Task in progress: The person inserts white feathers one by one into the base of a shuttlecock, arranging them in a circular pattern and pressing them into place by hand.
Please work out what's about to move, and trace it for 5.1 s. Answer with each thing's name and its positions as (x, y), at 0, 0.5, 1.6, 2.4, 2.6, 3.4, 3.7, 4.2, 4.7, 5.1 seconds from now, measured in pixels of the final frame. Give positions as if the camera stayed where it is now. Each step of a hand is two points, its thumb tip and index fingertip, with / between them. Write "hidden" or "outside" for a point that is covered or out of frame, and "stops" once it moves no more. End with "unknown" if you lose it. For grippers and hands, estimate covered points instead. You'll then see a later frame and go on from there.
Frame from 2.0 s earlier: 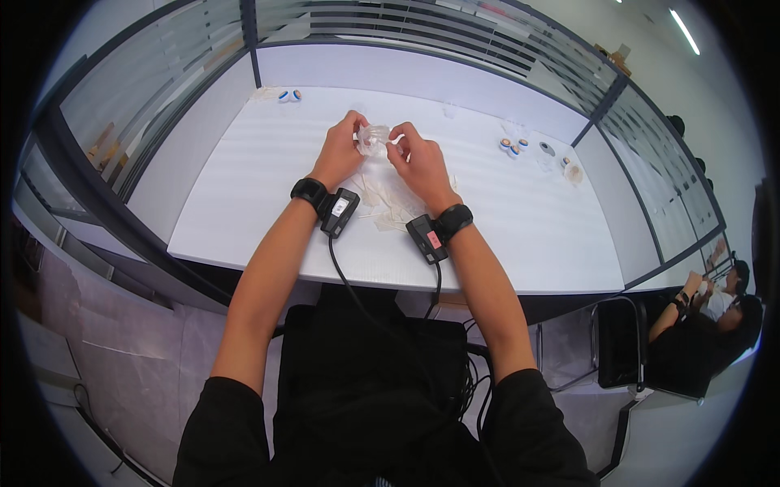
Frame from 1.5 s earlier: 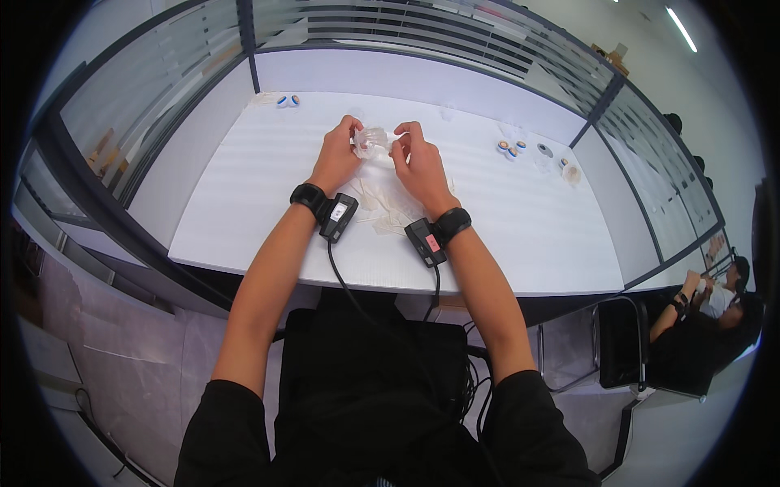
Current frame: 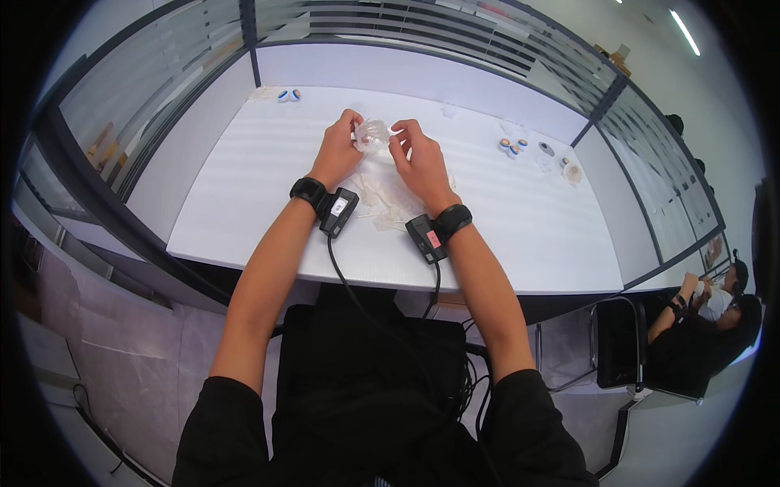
white feather shuttlecock: (372, 136) (371, 137) (370, 135) (373, 137) (371, 139) (376, 139) (377, 136) (361, 123) stops
right hand: (392, 140)/(396, 130) (396, 138)/(400, 140) (389, 139)/(394, 145) (388, 146)/(393, 150) (388, 142)/(393, 147) (386, 144)/(391, 153) (385, 145)/(388, 150) (356, 175)/(374, 135) (360, 172)/(377, 136) (369, 153)/(391, 129)

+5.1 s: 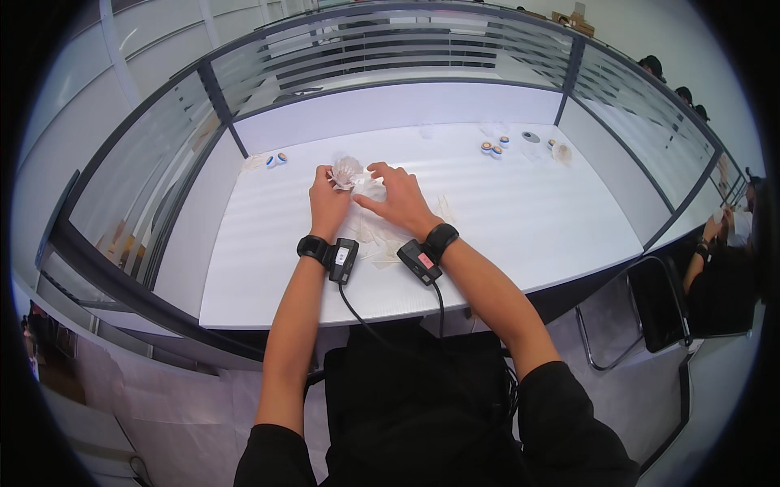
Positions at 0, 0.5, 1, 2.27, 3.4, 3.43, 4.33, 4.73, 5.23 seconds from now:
white feather shuttlecock: (347, 173) (351, 171) (353, 169) (349, 174) (358, 195) (356, 192) (363, 199) (364, 201) (369, 206)
white feather: hidden (367, 179) (370, 180) (370, 182) (395, 181) (393, 179) (401, 182) (399, 188) (395, 195)
left hand: (350, 182)/(338, 173) (359, 183)/(344, 171) (362, 185)/(346, 173) (362, 188)/(346, 185) (367, 201)/(354, 188) (366, 200)/(354, 187) (366, 205)/(352, 190) (367, 206)/(353, 189) (372, 207)/(352, 195)
right hand: (357, 197)/(371, 169) (360, 196)/(367, 175) (360, 198)/(368, 177) (361, 195)/(370, 177) (390, 194)/(399, 174) (390, 192)/(399, 173) (398, 188)/(401, 181) (401, 192)/(404, 187) (395, 204)/(396, 193)

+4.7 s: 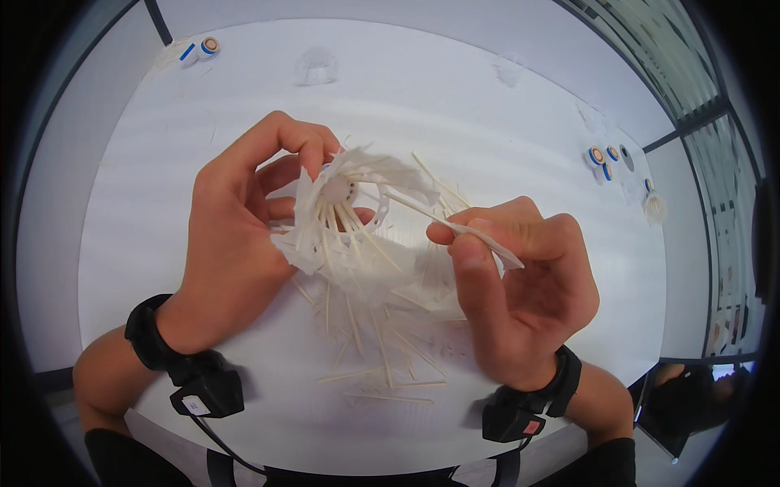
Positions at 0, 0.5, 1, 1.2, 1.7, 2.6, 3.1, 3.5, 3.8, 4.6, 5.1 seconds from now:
white feather shuttlecock: (347, 213) (361, 235) (365, 216) (370, 222) (363, 230) (341, 112) (344, 111) (347, 110) (348, 119) (352, 126) (322, 135)
white feather: (461, 230) (442, 239) (426, 221) (420, 221) (406, 225) hidden hidden hidden hidden hidden hidden
white feather: hidden hidden hidden hidden hidden (346, 282) (346, 282) (346, 282) (367, 261) (379, 236) (384, 187)
left hand: (354, 223)/(326, 175) (368, 235)/(319, 192) (372, 230)/(343, 184) (373, 233)/(356, 185) (373, 232)/(357, 195) (352, 179)/(335, 130) (352, 176)/(337, 127) (352, 178)/(337, 132) (355, 182)/(339, 135) (353, 190)/(338, 139) (323, 171)/(313, 115)
right hand: (463, 240)/(478, 238) (430, 256)/(451, 243) (459, 240)/(450, 225) (451, 235)/(452, 228) (425, 249)/(423, 244) (383, 333)/(351, 250) (389, 348)/(350, 266) (390, 342)/(354, 256) (382, 329)/(390, 213) (401, 266)/(394, 227) (440, 260)/(422, 199)

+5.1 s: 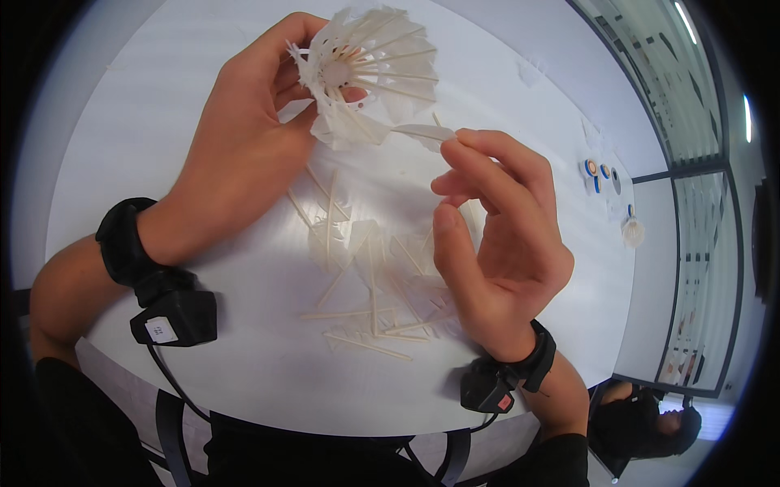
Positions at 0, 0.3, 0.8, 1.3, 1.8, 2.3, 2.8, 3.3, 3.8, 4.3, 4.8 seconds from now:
white feather shuttlecock: (360, 75) (345, 71) (344, 84) (355, 91) (360, 100) (366, 104) (361, 106) (365, 107) (366, 110) (365, 117) (367, 117)
white feather: (416, 133) (418, 138) (445, 109) (446, 112) (441, 105) (447, 107) (446, 109) (437, 109) (441, 114) (438, 112) (435, 109)
left hand: (351, 109)/(355, 56) (347, 100)/(345, 56) (355, 102)/(330, 77) (317, 120)/(326, 78) (314, 122)/(326, 84) (317, 120)/(326, 85) (317, 120)/(326, 83) (357, 125)/(320, 84) (361, 128)/(318, 84) (358, 132)/(318, 88) (361, 135)/(322, 87)
right hand: (449, 215)/(453, 150) (449, 225)/(462, 149) (451, 227)/(498, 127) (451, 238)/(496, 135) (447, 233)/(482, 131) (458, 230)/(489, 133) (459, 227)/(492, 132) (455, 231)/(476, 142) (467, 229)/(485, 138) unknown

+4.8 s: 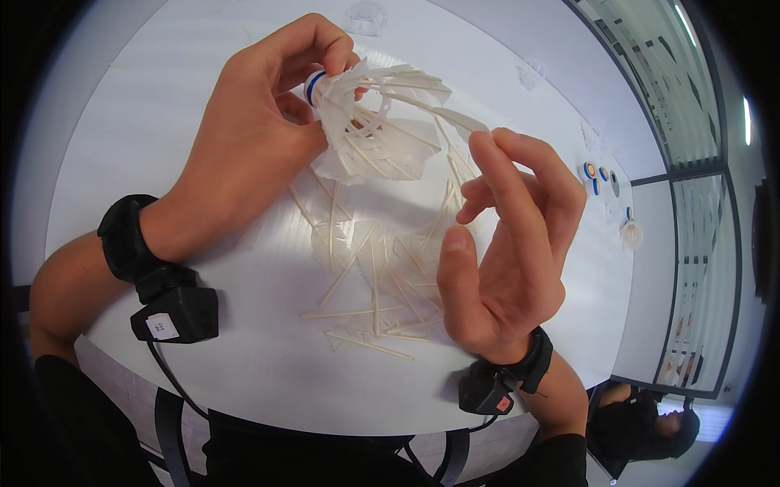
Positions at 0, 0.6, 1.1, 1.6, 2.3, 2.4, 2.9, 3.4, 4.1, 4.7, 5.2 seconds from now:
white feather shuttlecock: (369, 118) (376, 123) (372, 119) (361, 138) (352, 137) (354, 141) (362, 129) (370, 124) (359, 153) (366, 149) (367, 154)
white feather: (436, 111) (434, 112) (424, 102) (434, 122) (431, 121) (442, 128) (460, 133) (457, 138) (427, 138) (433, 132) (431, 131)
left hand: (363, 136)/(324, 88) (363, 133)/(324, 97) (373, 142)/(342, 114) (381, 180)/(362, 129) (374, 197)/(369, 125) (373, 202)/(366, 132) (368, 197)/(374, 112) (374, 199)/(382, 130) (379, 196)/(374, 135) (372, 191)/(378, 127) (370, 193)/(373, 126)
right hand: (464, 232)/(477, 141) (460, 233)/(467, 138) (459, 225)/(476, 127) (462, 231)/(483, 139) (452, 232)/(451, 149) (461, 232)/(463, 150) (469, 228)/(476, 149) (468, 231)/(473, 153) (468, 227)/(463, 149) (467, 216)/(474, 145) (471, 221)/(469, 147)

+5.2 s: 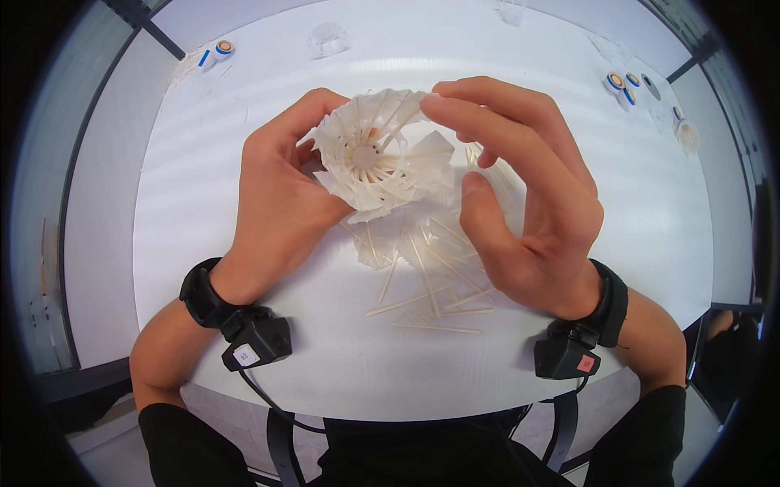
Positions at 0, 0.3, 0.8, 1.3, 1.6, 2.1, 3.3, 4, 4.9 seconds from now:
white feather shuttlecock: (377, 153) (377, 153) (380, 151) (383, 154) (385, 157) (401, 155) (383, 182) (395, 193) (374, 111)
white feather: (408, 112) (407, 114) (414, 114) (410, 115) (410, 117) (428, 117) (427, 152) (429, 167) hidden
left hand: (394, 186)/(371, 128) (394, 187)/(370, 126) (388, 177)/(361, 127) (388, 177)/(370, 136) (387, 177)/(372, 136) (383, 178)/(364, 137) (399, 195)/(370, 163) (395, 195)/(375, 161) (386, 160)/(370, 130)
right hand: (492, 178)/(441, 110) (495, 178)/(438, 116) (501, 179)/(445, 125) (494, 181)/(438, 126) (495, 178)/(442, 122) (490, 174)/(444, 122) (465, 176)/(463, 148) (443, 202)/(450, 198) (440, 187)/(438, 177)

